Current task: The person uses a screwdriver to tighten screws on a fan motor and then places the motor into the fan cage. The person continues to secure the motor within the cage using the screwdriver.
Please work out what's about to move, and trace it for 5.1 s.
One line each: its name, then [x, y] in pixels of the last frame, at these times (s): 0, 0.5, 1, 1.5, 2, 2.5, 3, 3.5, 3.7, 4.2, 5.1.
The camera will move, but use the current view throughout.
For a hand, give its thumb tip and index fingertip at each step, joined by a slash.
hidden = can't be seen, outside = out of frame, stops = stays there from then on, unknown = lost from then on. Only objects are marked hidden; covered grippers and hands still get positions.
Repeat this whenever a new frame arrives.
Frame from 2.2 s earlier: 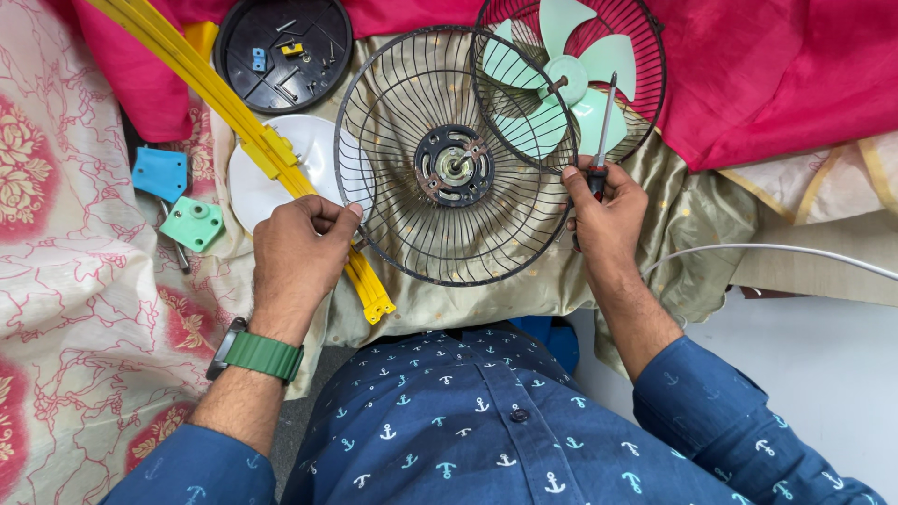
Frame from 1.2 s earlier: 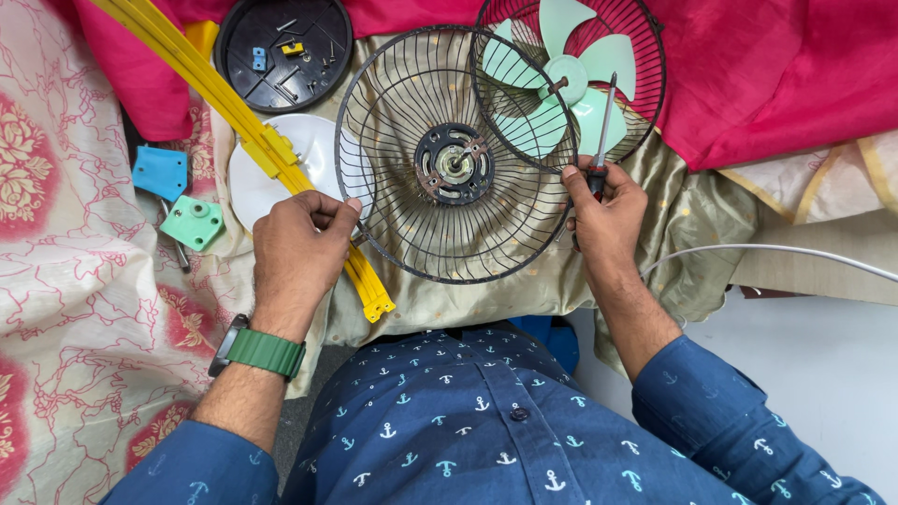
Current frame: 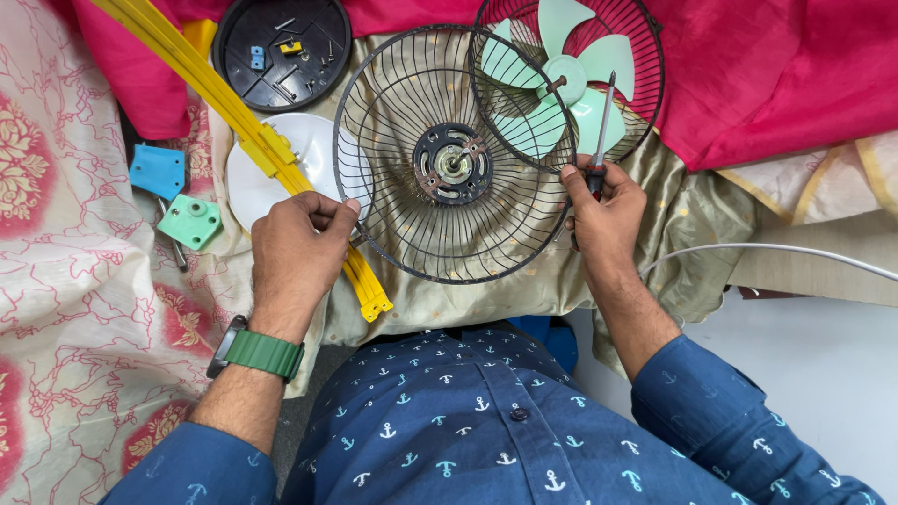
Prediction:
screwdriver with black and red handle: [598, 160] [598, 159] [602, 159] [613, 162] [625, 166] [630, 165] [629, 161] [612, 167] [612, 167] [607, 167] [515, 152]
left hand: [355, 205]/[342, 222] [356, 204]/[341, 221] [331, 189]/[318, 202] [284, 121]/[272, 101] [301, 67]/[299, 52] [289, 72]/[291, 61] [267, 62]/[277, 47] [265, 58]/[279, 46] [285, 69]/[278, 59] [277, 52]/[278, 45] [448, 155]/[440, 125]
right hand: [566, 169]/[570, 164] [568, 166]/[571, 163] [572, 161]/[575, 162] [582, 161]/[581, 162] [593, 164]/[592, 161] [600, 165]/[597, 159] [599, 159]/[596, 156] [585, 161]/[579, 165] [584, 163]/[578, 165] [575, 167]/[575, 165] [482, 166]/[472, 161]

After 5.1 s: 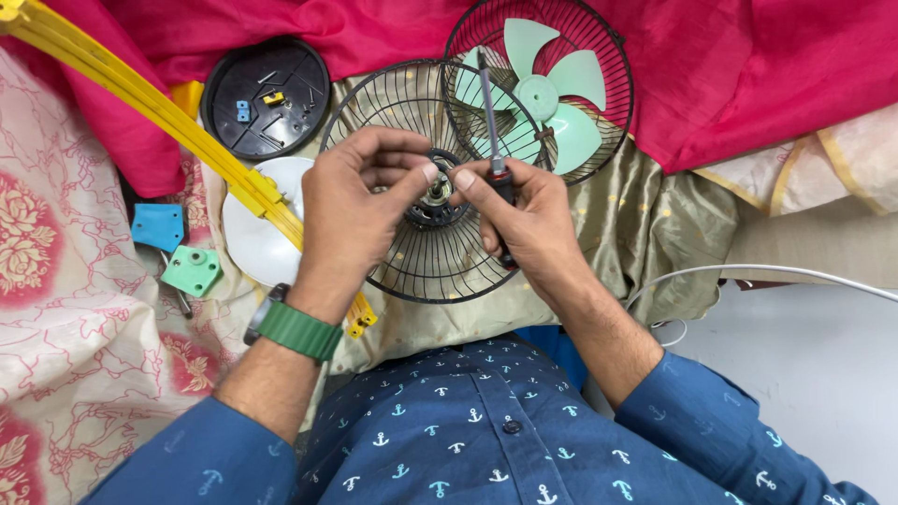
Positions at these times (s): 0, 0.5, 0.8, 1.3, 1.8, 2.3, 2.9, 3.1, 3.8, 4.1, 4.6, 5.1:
screwdriver with black and red handle: [497, 161] [487, 158] [482, 175] [515, 165] [531, 143] [519, 133] [510, 132] [513, 133] [514, 133] [516, 129] [515, 125] [512, 132]
small silver screw: [441, 168] [431, 171] [441, 185] [468, 190] [489, 174] [481, 163] stops
left hand: [433, 170]/[424, 143] [437, 178]/[439, 117] [435, 204]/[460, 134] [371, 183]/[334, 116] [316, 200]/[301, 150] [317, 210]/[300, 163] [317, 199]/[296, 157] [318, 198]/[298, 157] [327, 213]/[305, 178] [335, 227]/[307, 190] [334, 228]/[306, 189] [328, 221]/[301, 183]
right hand: [466, 177]/[457, 174] [448, 183]/[443, 176] [443, 199]/[445, 197] [480, 188]/[480, 188] [493, 177]/[497, 167] [486, 166]/[489, 155] stops

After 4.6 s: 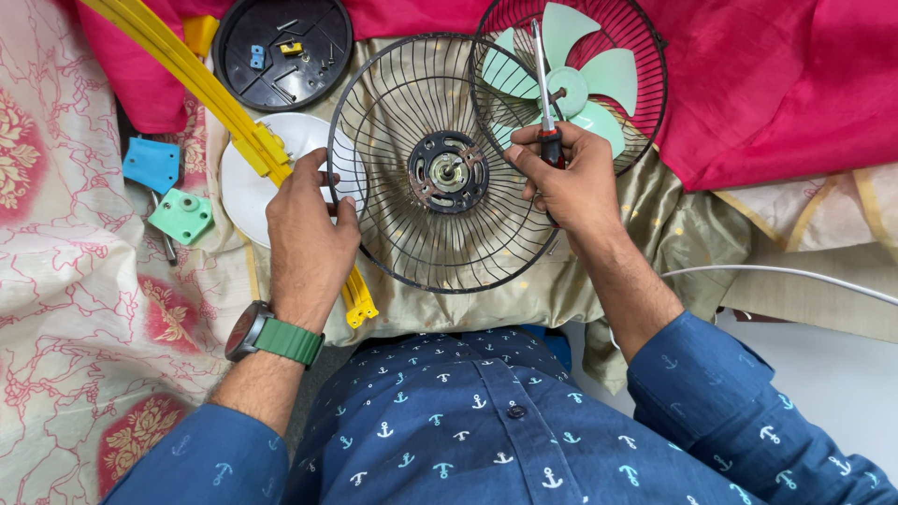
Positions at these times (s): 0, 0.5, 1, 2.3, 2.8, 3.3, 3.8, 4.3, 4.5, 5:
black wire fan guard with ring hub: [448, 166] [446, 163] [446, 164] [442, 163] [441, 165] [441, 166] [451, 164] [447, 163] [448, 158] [453, 136]
screwdriver with black and red handle: [547, 123] [543, 130] [555, 121] [487, 118] [486, 121] [502, 115] [576, 136] [575, 141] [579, 144] [612, 125]
small silver screw: [504, 151] [502, 154] [505, 142] [464, 153] [462, 155] hidden hidden hidden hidden hidden
left hand: [347, 201]/[323, 156] [342, 193]/[319, 149] [354, 179]/[315, 124] [456, 208]/[438, 131] [456, 208]/[436, 132] [419, 189]/[419, 110] [326, 154]/[318, 124] [369, 128]/[333, 88] [360, 134]/[311, 86] [342, 92]/[304, 59]
right hand: [511, 154]/[516, 145] [508, 159]/[511, 147] [517, 147]/[512, 135] [472, 155]/[471, 151] [468, 154]/[473, 153] [483, 143]/[497, 132] [549, 149]/[555, 154] [550, 156]/[552, 165] [550, 157]/[549, 164] [571, 133]/[568, 141]

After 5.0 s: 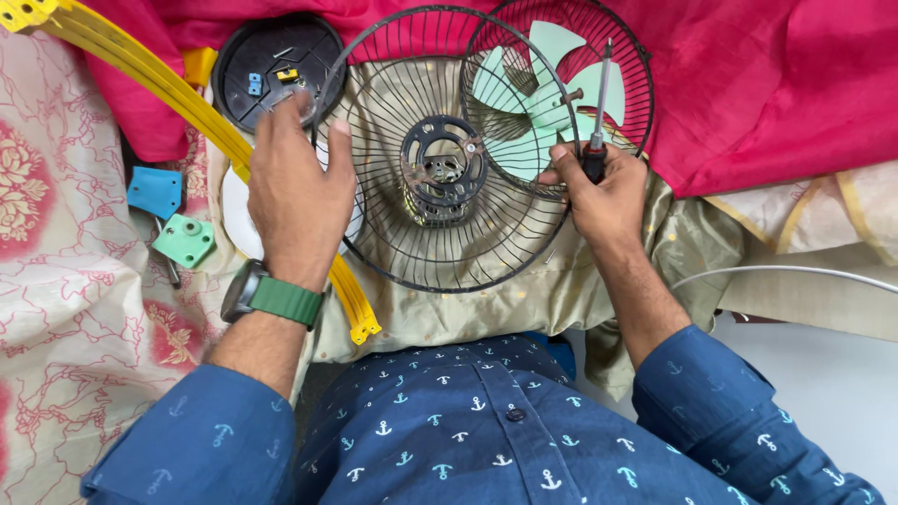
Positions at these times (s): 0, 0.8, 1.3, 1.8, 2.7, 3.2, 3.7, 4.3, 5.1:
black wire fan guard with ring hub: [445, 154] [447, 114] [440, 101] [463, 130] [480, 137] [470, 141] [449, 171] [449, 186] [447, 194]
screwdriver with black and red handle: [596, 140] [623, 116] [615, 106] [619, 139] [634, 144] [627, 145] [599, 162] [585, 182] [582, 179]
small silver screw: [282, 52] [282, 52] [282, 52] [282, 52] hidden hidden hidden [378, 129] [421, 194]
left hand: [338, 115]/[301, 85] [241, 52]/[284, 63] [228, 53]/[403, 70] [293, 105]/[296, 84] [260, 33]/[243, 17] [265, 39]/[232, 11] [283, 17]/[284, 28] [373, 140]/[368, 126] [411, 203]/[410, 191]
right hand: [558, 149]/[556, 156] [574, 122]/[571, 128] [567, 118]/[566, 127] [578, 147]/[578, 153] [592, 153]/[587, 158] [585, 152]/[579, 159] [560, 176]/[557, 184] [550, 192]/[546, 196] [551, 183]/[549, 195]

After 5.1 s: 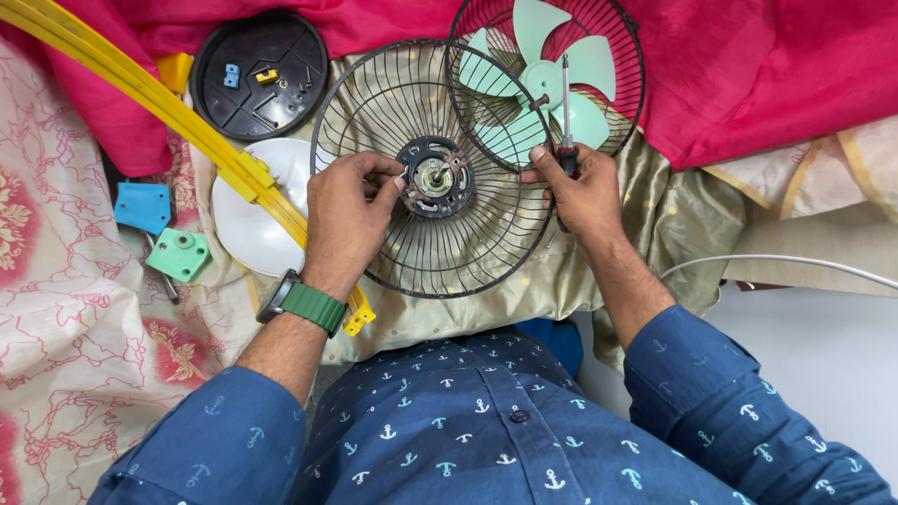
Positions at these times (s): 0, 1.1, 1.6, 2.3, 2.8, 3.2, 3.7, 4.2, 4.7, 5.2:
screwdriver with black and red handle: [567, 143] [567, 144] [567, 138] [560, 138] [564, 135] [571, 143] [550, 127] [532, 125] [522, 135] [504, 136]
small silver screw: [406, 171] [401, 164] [406, 171] [404, 190] [407, 187] [406, 182] [440, 130] [474, 138] [491, 157] [477, 160]
left hand: [397, 182]/[396, 170] [395, 169]/[393, 159] [398, 180]/[396, 168] [400, 196]/[397, 188] [401, 195]/[398, 187] [400, 186]/[398, 176] [436, 133]/[433, 127] [470, 136]/[468, 135] [334, 152]/[300, 117] [321, 136]/[315, 125]
right hand: [535, 150]/[535, 162] [537, 152]/[536, 166] [538, 146]/[538, 156] [533, 143]/[532, 156] [531, 146]/[531, 154] [545, 140]/[544, 146] [504, 142]/[507, 132] [481, 149]/[483, 138] [494, 159]/[496, 148] [483, 162]/[485, 152]

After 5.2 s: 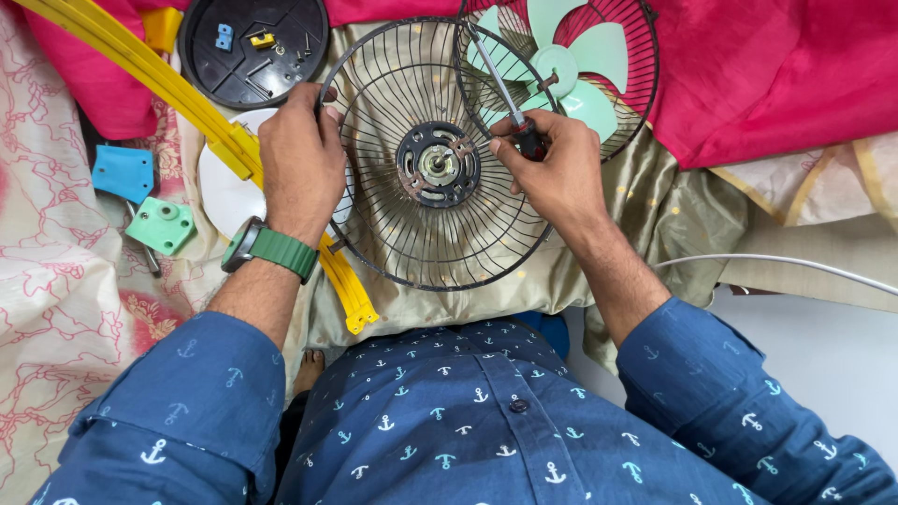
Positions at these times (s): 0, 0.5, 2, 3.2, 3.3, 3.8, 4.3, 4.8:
screwdriver with black and red handle: [519, 119] [511, 126] [476, 129] [462, 123] stops
small silver screw: [490, 142] [484, 149] [466, 150] hidden hidden hidden hidden hidden
left hand: [330, 107]/[324, 95] [334, 102]/[323, 88] [451, 208]/[442, 136] [451, 204]/[440, 138] stops
right hand: [496, 144]/[498, 134] [491, 151]/[495, 136] [472, 152]/[478, 135] [465, 145]/[480, 140] [461, 147]/[484, 144] [460, 143]/[486, 142] [463, 149]/[477, 140] [464, 147]/[479, 137]

